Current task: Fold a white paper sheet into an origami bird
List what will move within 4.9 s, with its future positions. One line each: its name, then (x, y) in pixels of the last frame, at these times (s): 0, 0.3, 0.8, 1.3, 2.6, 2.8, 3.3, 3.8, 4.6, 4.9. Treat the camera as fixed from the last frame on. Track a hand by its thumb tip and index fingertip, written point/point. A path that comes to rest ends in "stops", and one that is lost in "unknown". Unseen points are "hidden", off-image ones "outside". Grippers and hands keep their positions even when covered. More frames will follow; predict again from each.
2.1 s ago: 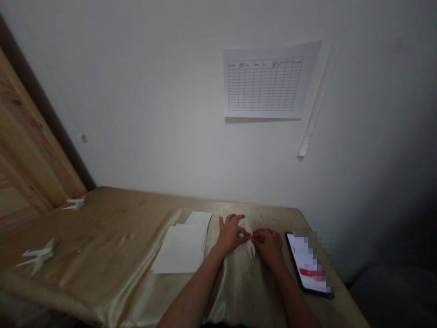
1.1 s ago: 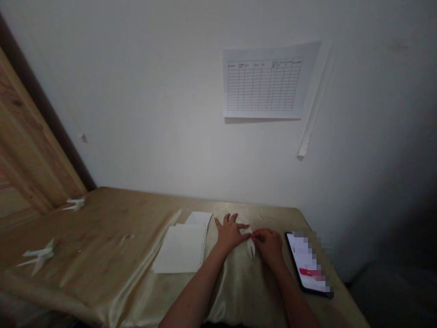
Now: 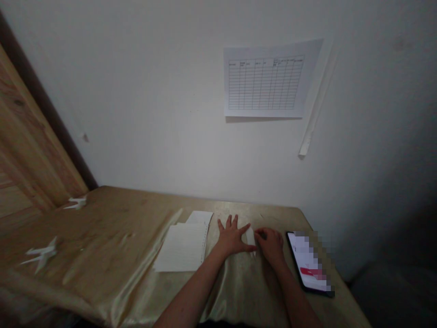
left hand: (257, 250)/(250, 224) (258, 256)/(250, 224) (256, 255)/(249, 223) (250, 240)/(251, 231) (254, 257)/(250, 228) (253, 254)/(250, 227) (248, 239)/(248, 230) (249, 240)/(250, 231) (248, 242)/(251, 233) (246, 238)/(247, 231)
right hand: (258, 234)/(257, 233) (258, 234)/(257, 233) (257, 235)/(256, 233) (256, 240)/(254, 235) (257, 260)/(253, 236) (255, 259)/(253, 237) (260, 242)/(254, 237) stops

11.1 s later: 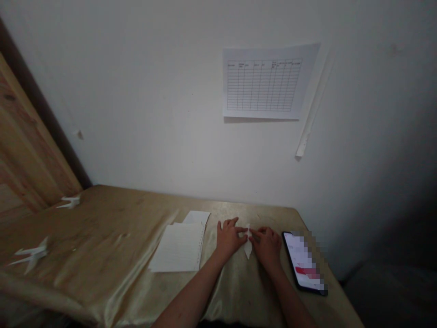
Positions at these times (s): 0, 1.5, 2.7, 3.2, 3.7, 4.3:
folded white origami paper: (248, 241) (250, 242) (251, 228) (249, 232) (249, 236) (251, 238)
left hand: (247, 238)/(248, 230) (244, 236)/(247, 233) (240, 230)/(242, 222) (241, 232)/(243, 226) (245, 236)/(243, 230) (248, 237)/(246, 227)
right hand: (253, 238)/(251, 230) (254, 237)/(254, 234) (261, 231)/(261, 232) (254, 236)/(253, 238) (253, 237)/(250, 236) (257, 235)/(251, 231)

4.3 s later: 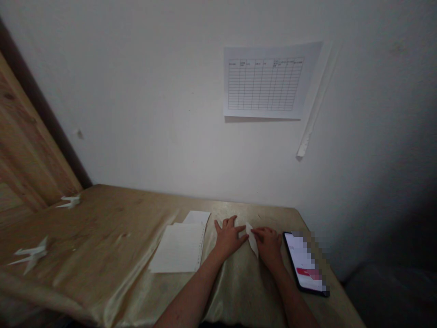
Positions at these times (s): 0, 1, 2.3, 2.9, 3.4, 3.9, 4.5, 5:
folded white origami paper: (251, 239) (250, 239) (249, 230) stops
left hand: (249, 237)/(247, 227) (246, 238)/(247, 233) (246, 237)/(247, 234) (246, 238)/(246, 237) (248, 238)/(247, 235) stops

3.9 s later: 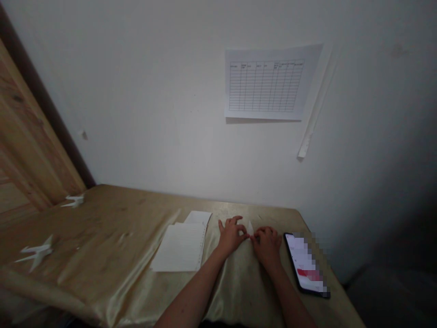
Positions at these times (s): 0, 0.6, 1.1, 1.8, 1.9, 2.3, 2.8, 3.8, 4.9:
left hand: (248, 237)/(247, 236) (250, 239)/(246, 234) (248, 237)/(248, 235) (248, 238)/(249, 233) (248, 238)/(249, 234) (248, 237)/(249, 232) (248, 237)/(250, 228) (247, 237)/(248, 225) (246, 232)/(247, 230)
right hand: (253, 236)/(255, 238) (253, 237)/(255, 239) (253, 235)/(256, 239) (255, 236)/(254, 236) (256, 236)/(254, 237) (256, 237)/(256, 236) (255, 237)/(253, 231) (255, 238)/(255, 225) (256, 235)/(254, 232)

